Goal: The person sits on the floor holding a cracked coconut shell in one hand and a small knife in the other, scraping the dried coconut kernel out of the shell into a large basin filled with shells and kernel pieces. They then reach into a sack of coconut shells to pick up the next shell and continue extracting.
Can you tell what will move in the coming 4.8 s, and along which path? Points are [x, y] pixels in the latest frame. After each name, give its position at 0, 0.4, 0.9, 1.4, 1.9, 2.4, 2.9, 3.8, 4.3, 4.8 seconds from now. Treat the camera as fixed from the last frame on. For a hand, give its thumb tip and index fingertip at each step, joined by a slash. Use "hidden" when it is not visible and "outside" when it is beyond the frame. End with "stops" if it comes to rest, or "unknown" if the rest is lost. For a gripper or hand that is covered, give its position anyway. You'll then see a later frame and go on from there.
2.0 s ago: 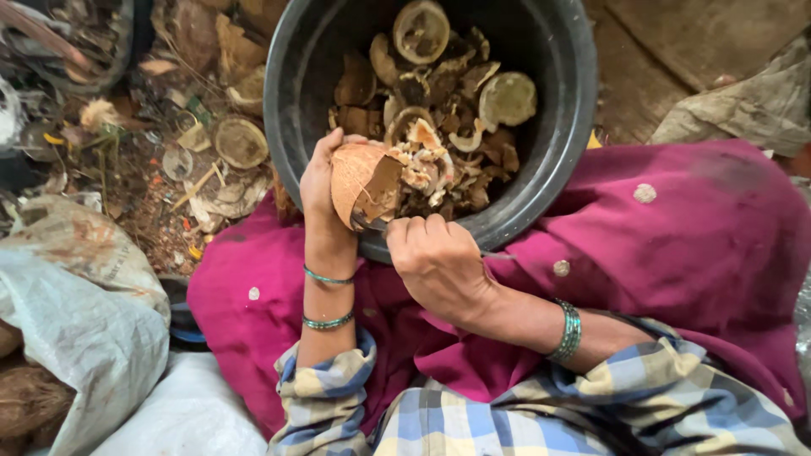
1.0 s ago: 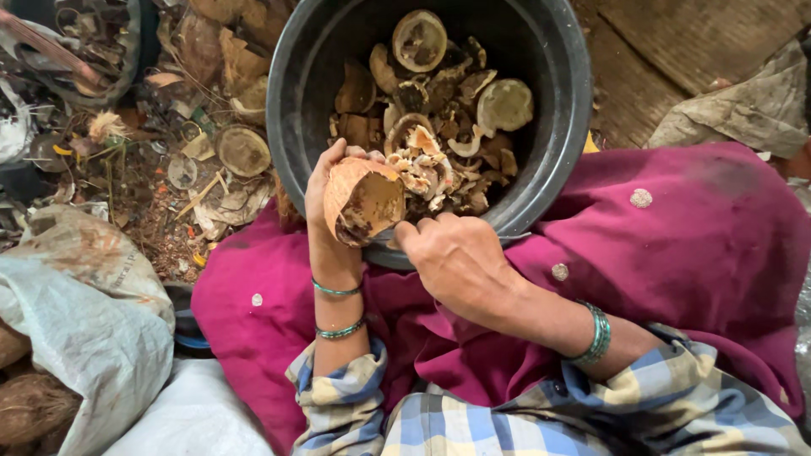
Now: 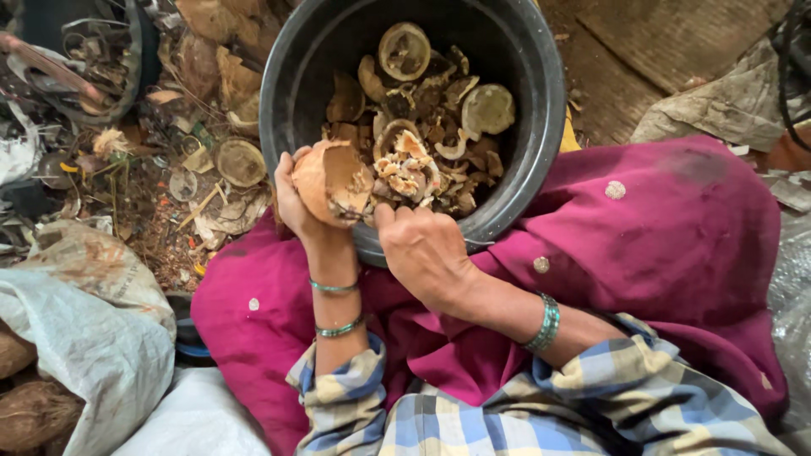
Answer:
large brown coconut shell: [333, 182] [343, 206] [360, 215] [331, 187] [330, 182] [335, 189] [323, 212] [318, 186] [321, 176] [327, 168]
small metal knife: [365, 218] [368, 235] [373, 252] [360, 228] [358, 225] [360, 222] [351, 234] [364, 217] [362, 209] [361, 196]
left hand: [283, 157]/[308, 151] [307, 156]/[326, 166] [322, 158]/[344, 174] [272, 159]/[318, 152] [269, 155]/[313, 148] [261, 172]/[319, 147] [275, 188]/[293, 180] [257, 171]/[293, 162] [257, 157]/[297, 146] [271, 152]/[296, 135]
right hand: [390, 225]/[392, 225] [399, 250]/[396, 245] [400, 265]/[401, 261] [382, 233]/[384, 231] [380, 229]/[380, 226] [396, 235]/[398, 229] [391, 238]/[393, 231] [387, 232]/[389, 230] [387, 219]/[386, 212] [386, 203]/[386, 198]

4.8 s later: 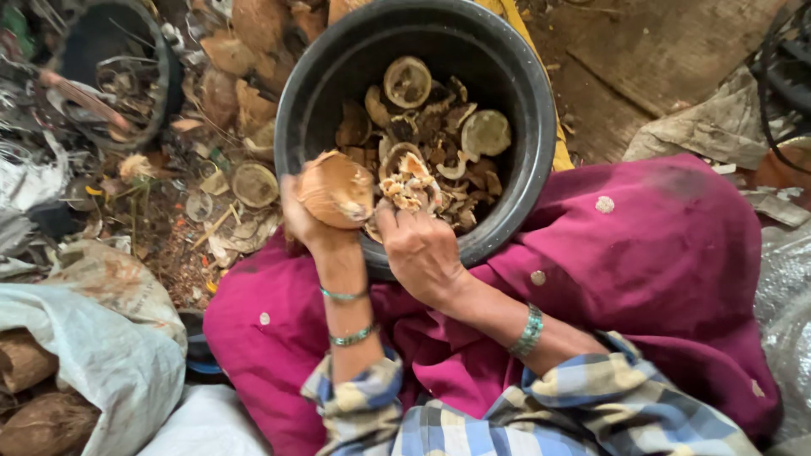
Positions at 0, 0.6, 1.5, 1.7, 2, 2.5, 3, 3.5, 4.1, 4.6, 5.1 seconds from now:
large brown coconut shell: [336, 190] [350, 207] [357, 205] [366, 205] [365, 209] [374, 212] [367, 209] [373, 207] [347, 201] [364, 227] [355, 211]
small metal knife: [367, 215] [400, 223] [384, 239] [385, 221] [399, 229] [402, 239] [414, 217] [403, 230] [389, 237] [385, 260] [374, 243]
left hand: [284, 176]/[308, 160] [307, 170]/[329, 174] [308, 170]/[344, 172] [321, 171]/[351, 167] [323, 174]/[353, 173] [334, 169]/[360, 172] [325, 171]/[352, 171] [332, 169]/[358, 165] [304, 176]/[342, 161] [339, 178]/[352, 187] [322, 176]/[342, 177]
right hand: [392, 222]/[391, 218] [428, 230]/[421, 230] [408, 249]/[411, 242] [410, 232]/[411, 227] [432, 233]/[433, 235] [435, 244]/[427, 237] [439, 213]/[437, 217] [442, 235]/[432, 228] [432, 245]/[410, 230] [422, 273]/[420, 265] [400, 263]/[398, 254]

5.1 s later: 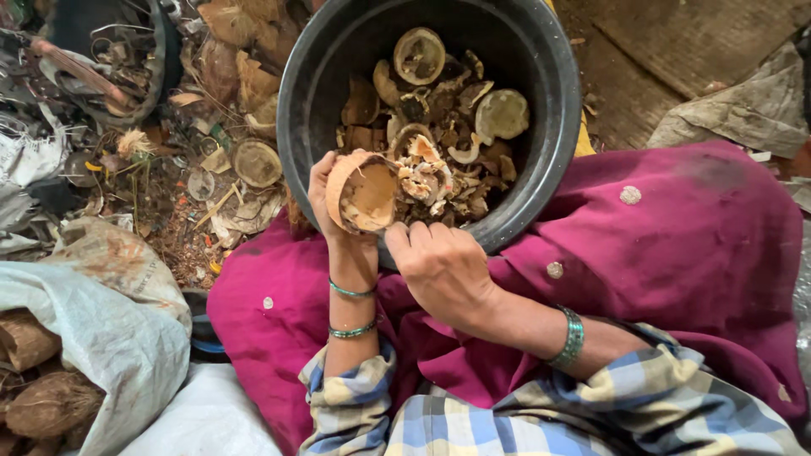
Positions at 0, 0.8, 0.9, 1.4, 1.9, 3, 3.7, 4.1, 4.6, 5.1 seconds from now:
large brown coconut shell: [361, 193] [356, 193] [360, 197] [369, 203] [363, 193] [359, 210] [366, 196] [338, 206] [346, 160] outside
small metal knife: [380, 228] [395, 227] [393, 229] [392, 235] [384, 230] [385, 242] [396, 218] [412, 178] [503, 111] [496, 97]
left hand: [327, 155]/[347, 157] [315, 150]/[332, 148] [318, 151]/[340, 154] [328, 159]/[361, 164] [327, 166]/[347, 157] [330, 184]/[325, 155] [311, 171]/[343, 167] [299, 195]/[301, 163] [270, 146]/[288, 137] outside
right hand: [407, 249]/[405, 240] [430, 234]/[423, 231] [425, 241]/[419, 235] [423, 250]/[418, 235] [408, 250]/[403, 234] [421, 259]/[409, 243] [428, 225]/[420, 221] [435, 193]/[452, 195] [504, 115]/[504, 98] [493, 106]/[497, 82]

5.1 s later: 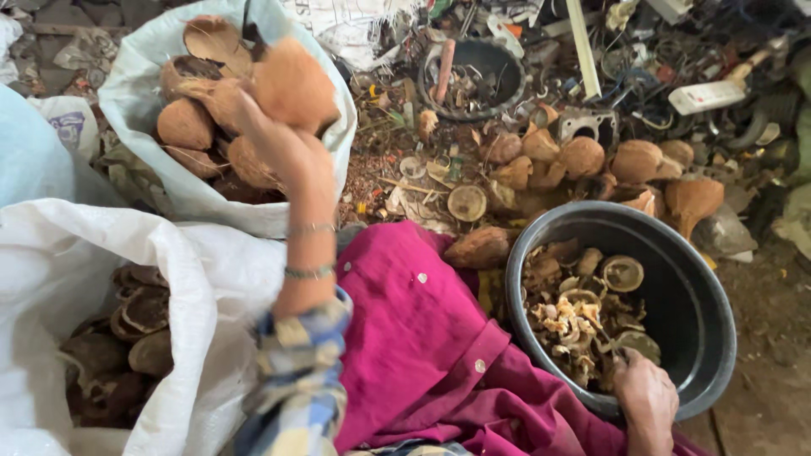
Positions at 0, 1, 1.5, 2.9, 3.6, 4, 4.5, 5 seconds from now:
large brown coconut shell: [294, 86] [259, 92] [259, 92] hidden hidden hidden hidden hidden
small metal knife: [616, 347] [602, 341] [600, 348] [614, 363] [611, 361] [606, 351] [624, 329] [657, 330]
small coconut shell piece: hidden hidden hidden hidden hidden [458, 148] [533, 226] [629, 330]
pale blue sack of coconut shells: [222, 120] [228, 109] [224, 78] [303, 177] stops
left hand: [236, 92]/[246, 70] [382, 140]/[348, 137] outside [455, 189]/[445, 172] [481, 152]/[482, 140] [458, 135]/[463, 133] [524, 215]/[524, 198] [611, 332]/[611, 310]
right hand: [613, 350]/[622, 341] [603, 343]/[619, 337] [596, 353]/[610, 345] [621, 375]/[627, 372] [617, 371]/[622, 367] [615, 366]/[618, 361] [616, 347]/[613, 339] [641, 345]/[632, 338]

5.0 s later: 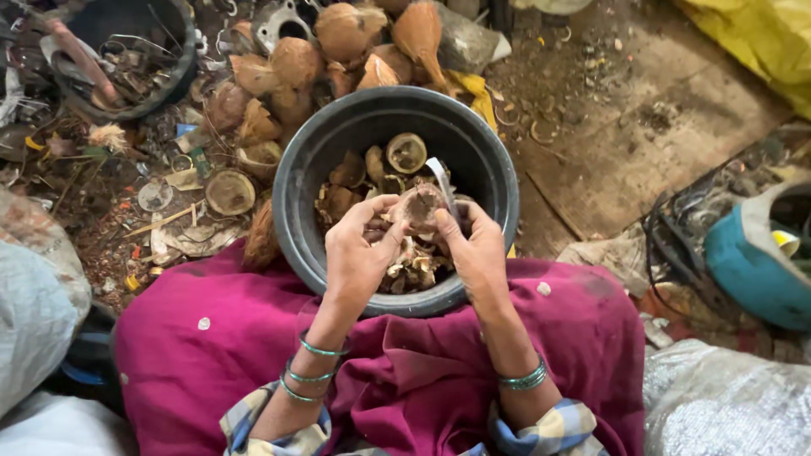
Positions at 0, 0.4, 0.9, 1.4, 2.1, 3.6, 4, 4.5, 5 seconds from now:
small metal knife: [445, 187] [412, 212] [393, 246] [379, 282] stops
small coconut shell piece: [422, 208] [391, 239] [361, 243] [352, 244] [355, 247] [362, 249] [362, 246] [356, 239] [362, 250]
left hand: [404, 225]/[397, 202] [348, 204]/[405, 201] [319, 204]/[369, 208] [301, 204]/[361, 212] [306, 202]/[367, 217] [308, 207]/[370, 226] [314, 206]/[375, 233] [304, 205]/[365, 221] [316, 209]/[371, 229]
right hand: [440, 213]/[435, 209] [412, 234]/[413, 229] [415, 261]/[408, 243] [417, 293]/[399, 277] [413, 294]/[400, 277] [418, 289]/[402, 280] [416, 283]/[397, 276] [402, 288]/[394, 283] [412, 291]/[400, 285]

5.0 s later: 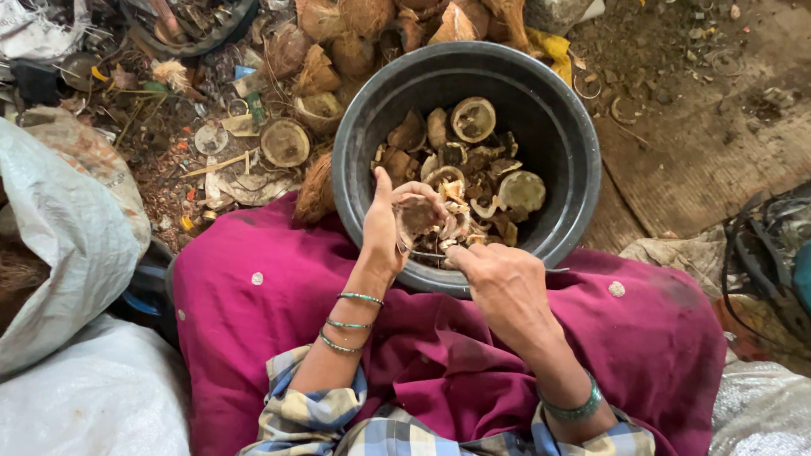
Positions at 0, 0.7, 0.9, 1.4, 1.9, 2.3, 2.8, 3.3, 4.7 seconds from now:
small metal knife: [431, 255] [436, 245] [429, 255] [418, 251] [418, 254] [424, 257] [414, 247] [425, 250] [415, 253]
small coconut shell piece: [416, 218] [413, 215] [408, 224] [398, 215] [396, 216] [413, 228] [401, 212] [412, 223] [397, 220]
left hand: [372, 170]/[427, 197] [381, 162]/[427, 184] [385, 164]/[420, 203] [330, 172]/[403, 193] [328, 178]/[405, 195] [358, 169]/[421, 210] [328, 178]/[402, 193] [360, 166]/[418, 197] [334, 175]/[400, 197]
right hand: [467, 268]/[455, 260] [470, 258]/[455, 247] [465, 264]/[454, 257] [449, 264]/[442, 258] [448, 270]/[441, 263] [452, 272]/[445, 266] [445, 266]/[437, 256] [449, 262]/[443, 260] [440, 269]/[436, 264]

